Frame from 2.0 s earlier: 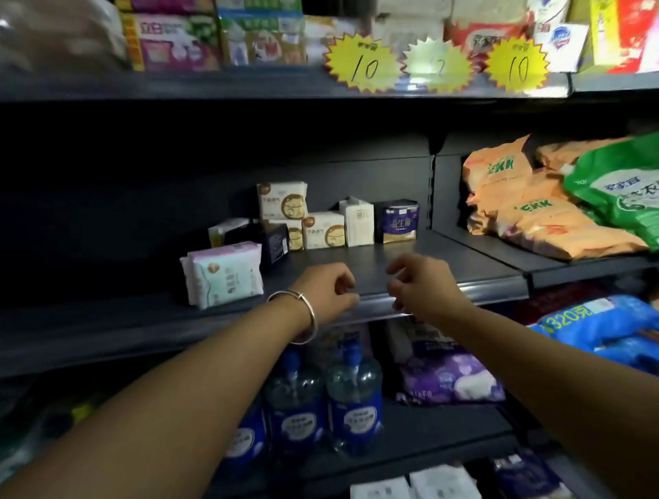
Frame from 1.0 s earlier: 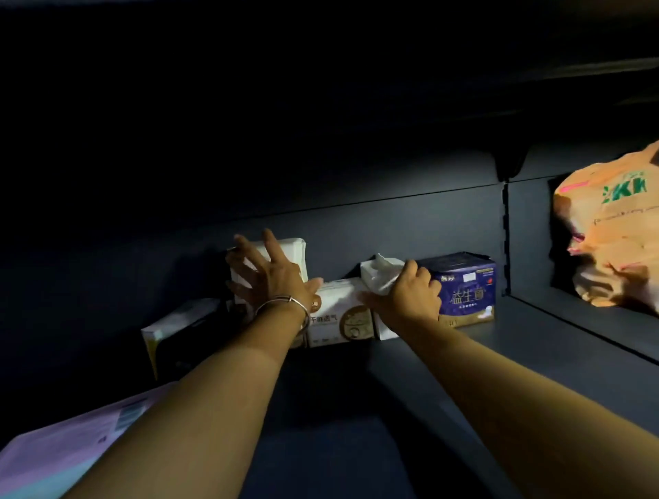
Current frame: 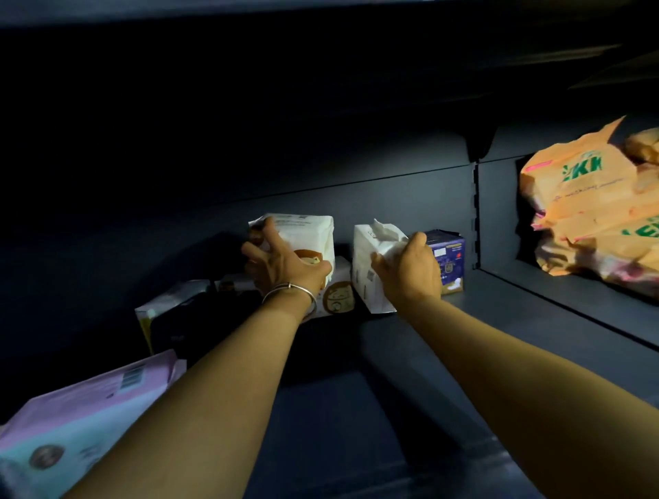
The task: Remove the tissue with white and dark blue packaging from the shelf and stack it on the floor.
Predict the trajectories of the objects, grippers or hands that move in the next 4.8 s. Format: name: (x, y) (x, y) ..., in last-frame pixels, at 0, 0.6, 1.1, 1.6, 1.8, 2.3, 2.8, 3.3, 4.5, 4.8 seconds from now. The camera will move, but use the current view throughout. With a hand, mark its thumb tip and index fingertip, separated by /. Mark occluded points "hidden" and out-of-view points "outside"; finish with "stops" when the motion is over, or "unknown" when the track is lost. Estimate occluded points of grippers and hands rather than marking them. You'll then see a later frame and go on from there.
white tissue pack with gold print: (295, 247) (337, 382) hidden outside outside outside outside stops
white tissue pack with gold print: (381, 265) (589, 434) hidden outside outside outside outside stops
white tissue pack with gold print: (262, 302) (262, 302) (262, 302) (262, 302) (262, 302) (262, 302) (262, 302) (262, 302) (247, 290) (256, 291)
white tissue pack with gold print: (336, 290) (336, 290) (336, 290) (336, 290) (336, 290) (336, 290) (336, 290) (336, 290) (312, 292) (318, 292)
left hand: (325, 265)/(270, 219) (445, 442)/(277, 282) unknown
right hand: (376, 253)/(404, 245) (576, 355)/(655, 342) unknown

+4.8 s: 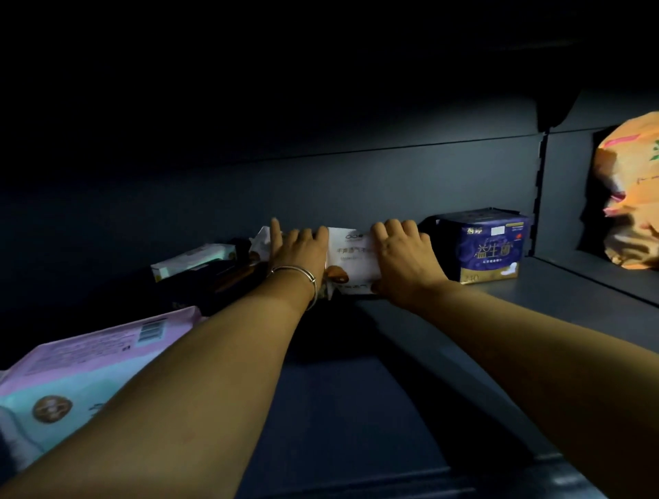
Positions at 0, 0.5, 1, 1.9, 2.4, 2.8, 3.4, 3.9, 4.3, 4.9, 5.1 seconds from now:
white tissue pack with gold print: (288, 257) (359, 247) hidden outside outside stops
white tissue pack with gold print: (360, 261) (524, 253) hidden outside outside stops
mint tissue pack with pink top: (88, 376) (88, 376) (88, 376) (88, 376) (88, 376) (88, 376) (125, 394) (200, 351) (198, 352) (151, 357) (1, 467)
mint tissue pack with pale top: (194, 263) (194, 263) (194, 263) (194, 263) (194, 263) (194, 263) (188, 259) (222, 254) (189, 273) (110, 318) outside
left hand: (332, 281)/(320, 231) (430, 308)/(419, 204) unknown
right hand: (372, 277)/(372, 230) (550, 321)/(552, 190) unknown

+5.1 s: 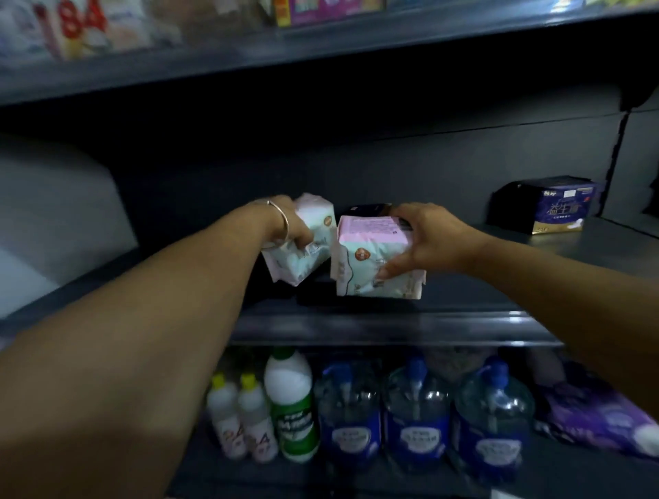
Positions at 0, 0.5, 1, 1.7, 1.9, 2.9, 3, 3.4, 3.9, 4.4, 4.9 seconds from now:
mint tissue pack with pink top: (378, 257) (335, 496) outside outside outside stops
mint tissue pack with pale top: (302, 239) (197, 470) outside outside outside stops
dark blue tissue pack: (366, 210) (366, 210) (366, 210) (366, 210) (366, 210) (366, 210) (366, 210) (374, 227) (431, 223) (472, 219) (468, 224)
left hand: (308, 250)/(294, 227) outside/(199, 446) outside outside outside (437, 241)/(396, 205) (428, 235)/(389, 200) (405, 226)/(362, 194) (455, 224)/(420, 199) (507, 221)/(467, 196) (504, 223)/(466, 199)
right hand: (377, 276)/(385, 229) outside/(342, 453) outside outside outside (512, 255)/(523, 237) (499, 243)/(512, 227) (476, 233)/(490, 215) (503, 220)/(522, 200) (525, 201)/(555, 172) (526, 201)/(554, 186)

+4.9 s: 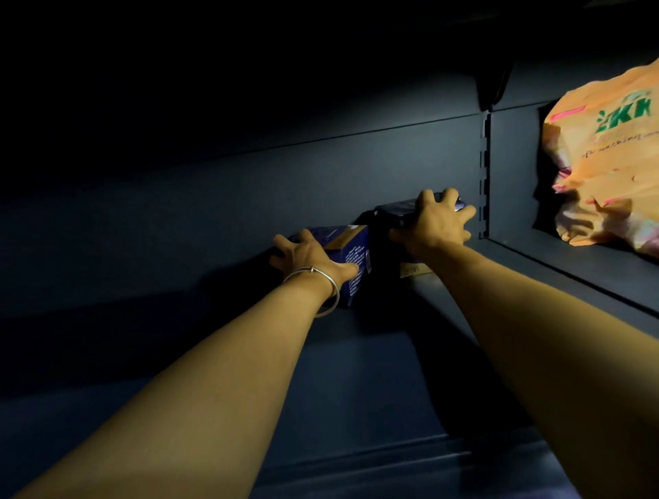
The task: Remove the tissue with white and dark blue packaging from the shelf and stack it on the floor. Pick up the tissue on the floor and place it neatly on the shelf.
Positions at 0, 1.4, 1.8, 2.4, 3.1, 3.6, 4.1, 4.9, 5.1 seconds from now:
dark blue tissue pack: (333, 263) (373, 346) hidden hidden hidden hidden hidden hidden hidden
dark blue tissue pack: (417, 237) outside hidden hidden hidden hidden hidden hidden hidden
left hand: (354, 265)/(306, 235) (426, 344)/(293, 236) unknown
right hand: (386, 230)/(418, 207) (561, 269)/outside unknown

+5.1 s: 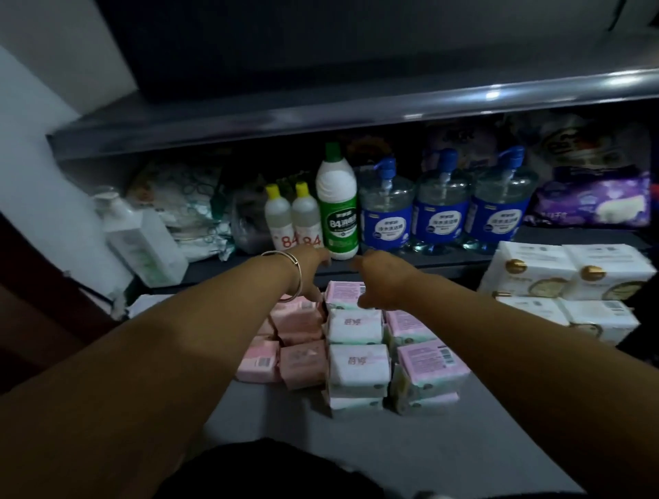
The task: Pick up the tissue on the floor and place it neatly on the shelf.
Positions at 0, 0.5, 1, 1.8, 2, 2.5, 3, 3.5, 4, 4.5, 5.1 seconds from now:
long white and mint tissue pack: (147, 305) (147, 305) (147, 305) (152, 308) (148, 315) (133, 329) (119, 368) (114, 350) (50, 172) (77, 20) (128, 37)
long white and mint tissue pack: hidden (141, 461) (141, 461) (141, 461) (141, 461) (141, 461) (147, 456) (142, 432) (68, 268) (66, 98) (115, 83)
left hand: (321, 298)/(326, 260) (221, 309)/(232, 275) (163, 312)/(175, 279) (143, 341)/(155, 321) (137, 356)/(150, 336) (130, 429)/(150, 399) (120, 453)/(153, 417) (101, 435)/(134, 398) (27, 254)/(60, 228) (36, 72)/(54, 53) (95, 60)/(110, 46)
right hand: (358, 295)/(354, 269) (250, 296)/(252, 270) (209, 292)/(211, 269) (176, 324)/(187, 295) (175, 326)/(182, 300) (160, 340)/(170, 314) (142, 372)/(154, 341) (136, 353)/(148, 323) (90, 178)/(103, 152) (112, 36)/(124, 17) (146, 47)/(152, 36)

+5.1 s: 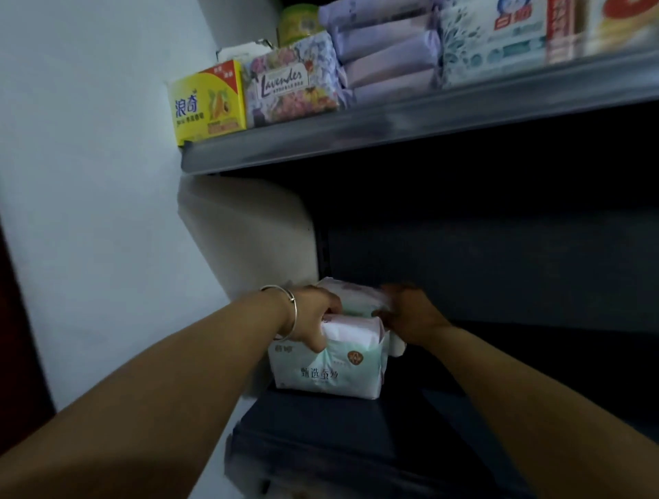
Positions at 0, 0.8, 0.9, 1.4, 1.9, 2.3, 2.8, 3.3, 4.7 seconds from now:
long white and mint tissue pack: (356, 301) (347, 291) (347, 290) (346, 285) (346, 285) (346, 285) (346, 285) hidden hidden
long white and mint tissue pack: (329, 355) (338, 340) (338, 340) (340, 337) (343, 315) (343, 312) (346, 311) (346, 311) hidden
left hand: (324, 342)/(340, 317) (338, 339)/(354, 298) (339, 338)/(354, 299) (340, 337)/(347, 298) (316, 329)/(330, 302) (312, 342)/(331, 322) (298, 384)/(315, 363) outside outside
right hand: (373, 313)/(377, 295) (363, 296)/(361, 279) (363, 293)/(361, 278) (353, 273)/(355, 287) (355, 305)/(358, 285) (358, 306)/(363, 280) (320, 374)/(329, 343) outside outside

